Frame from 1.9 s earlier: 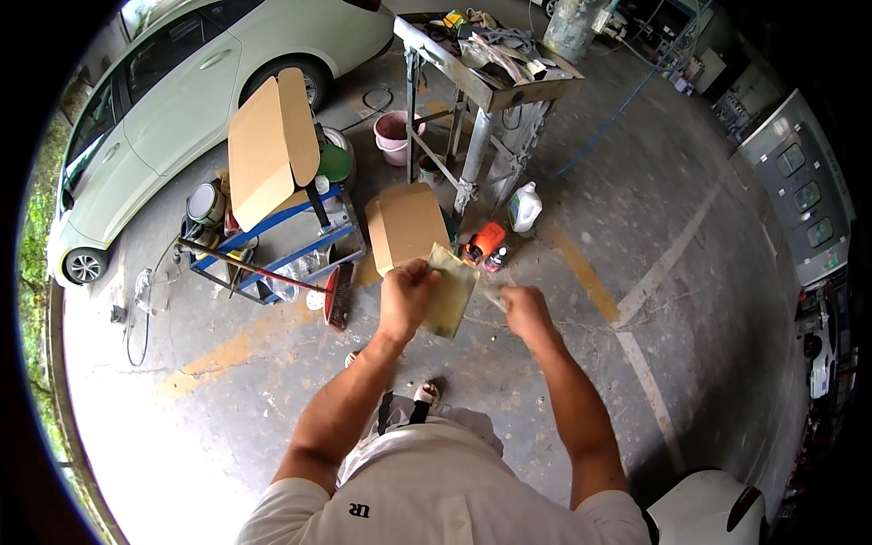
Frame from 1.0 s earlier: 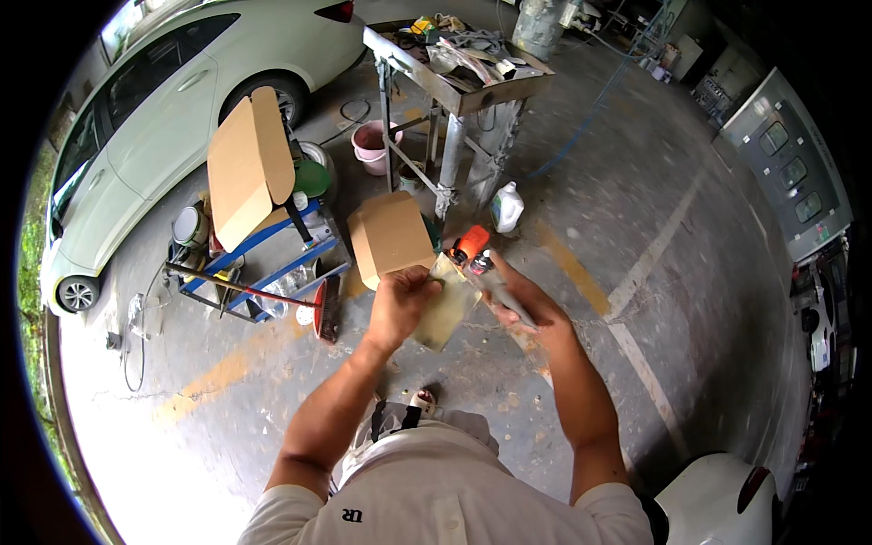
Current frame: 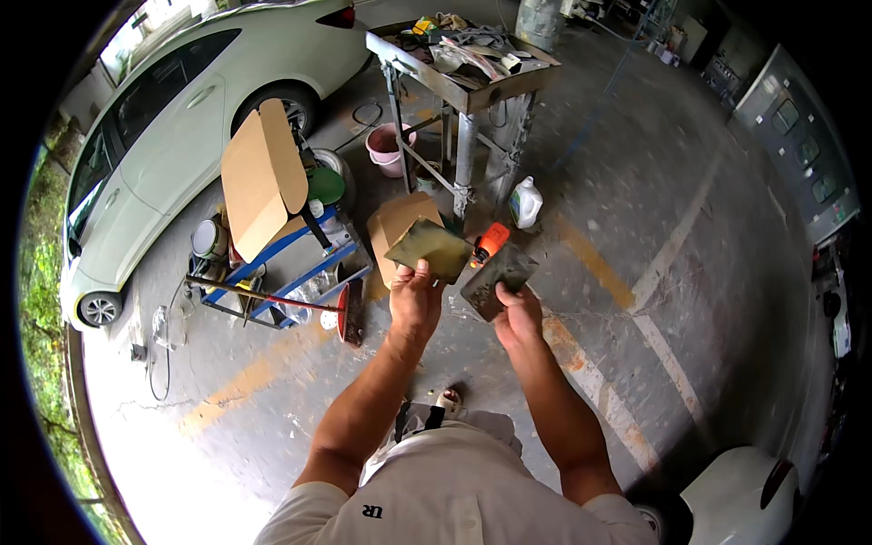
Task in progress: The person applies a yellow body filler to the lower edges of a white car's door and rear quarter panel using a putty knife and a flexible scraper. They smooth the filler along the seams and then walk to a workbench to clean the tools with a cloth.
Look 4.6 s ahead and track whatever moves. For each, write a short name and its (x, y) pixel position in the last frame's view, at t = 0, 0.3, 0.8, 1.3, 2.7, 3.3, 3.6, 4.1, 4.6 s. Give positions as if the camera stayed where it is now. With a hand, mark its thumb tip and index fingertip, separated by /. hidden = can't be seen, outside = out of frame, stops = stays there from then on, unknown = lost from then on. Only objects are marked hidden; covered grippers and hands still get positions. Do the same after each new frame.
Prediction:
yellow-stained flexible scraper: (431, 249) (454, 265) (474, 289) (520, 272) (457, 67) (472, 48) hidden hidden hidden
gray metal scraper: (497, 281) (495, 259) (528, 250) (564, 262) (493, 116) (496, 42) hidden hidden hidden
dark gray cloth: (482, 38) (482, 38) (482, 38) (482, 38) (482, 38) outside (356, 55) (303, 284) (307, 269)
left hand: (424, 260)/(424, 243) (456, 286)/(456, 267) (460, 294)/(456, 291) (512, 270)/(514, 275) (449, 73)/(452, 81) (381, 47)/(423, 51) (359, 74)/(386, 82) (344, 241)/(339, 241) (340, 268)/(337, 258)
right hand: (499, 283)/(503, 268) (492, 269)/(507, 251) (531, 260)/(538, 244) (577, 282)/(577, 273) (505, 76)/(503, 73) outside (393, 49)/(361, 35) (277, 244)/(265, 244) (329, 239)/(298, 250)

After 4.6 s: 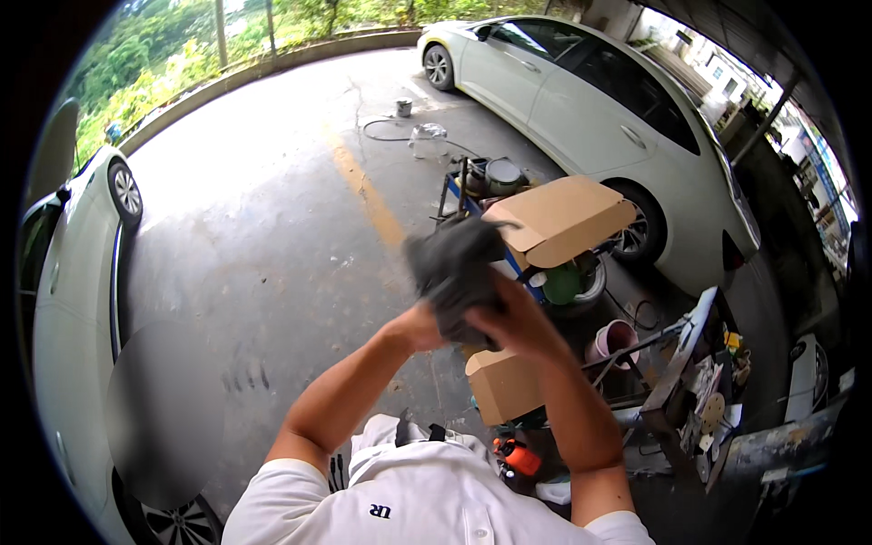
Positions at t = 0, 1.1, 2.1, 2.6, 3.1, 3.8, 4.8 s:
dark gray cloth: (455, 272) (509, 262) (457, 283) (357, 325) (292, 326) (584, 314) (709, 409)
left hand: (462, 303)/(473, 300) (496, 264)/(483, 260) (476, 309)/(471, 301) (318, 314)/(340, 308) (247, 327)/(261, 315) (438, 348)/(443, 360) (473, 450)/(472, 450)
right hand: (482, 290)/(473, 263) (546, 304)/(492, 278) (484, 296)/(480, 264) (321, 316)/(307, 300) (265, 314)/(249, 309) (588, 323)/(632, 315) (540, 460)/(535, 457)

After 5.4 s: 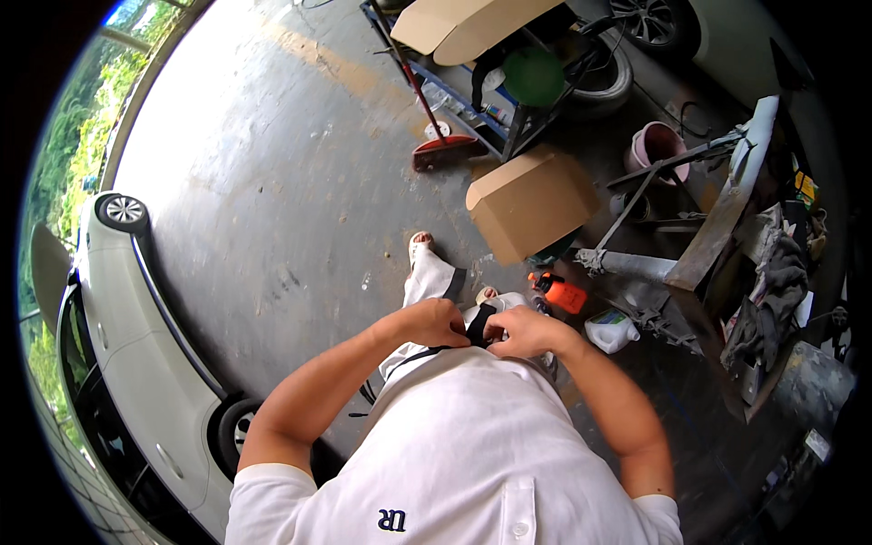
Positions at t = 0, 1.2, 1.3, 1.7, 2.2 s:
left hand: (466, 344)/(460, 338) (426, 267)/(423, 269) (440, 274)/(440, 277) (445, 430)/(474, 435) outside
right hand: (495, 353)/(491, 338) (430, 292)/(440, 289) (447, 313)/(455, 311) (455, 450)/(451, 446) unknown

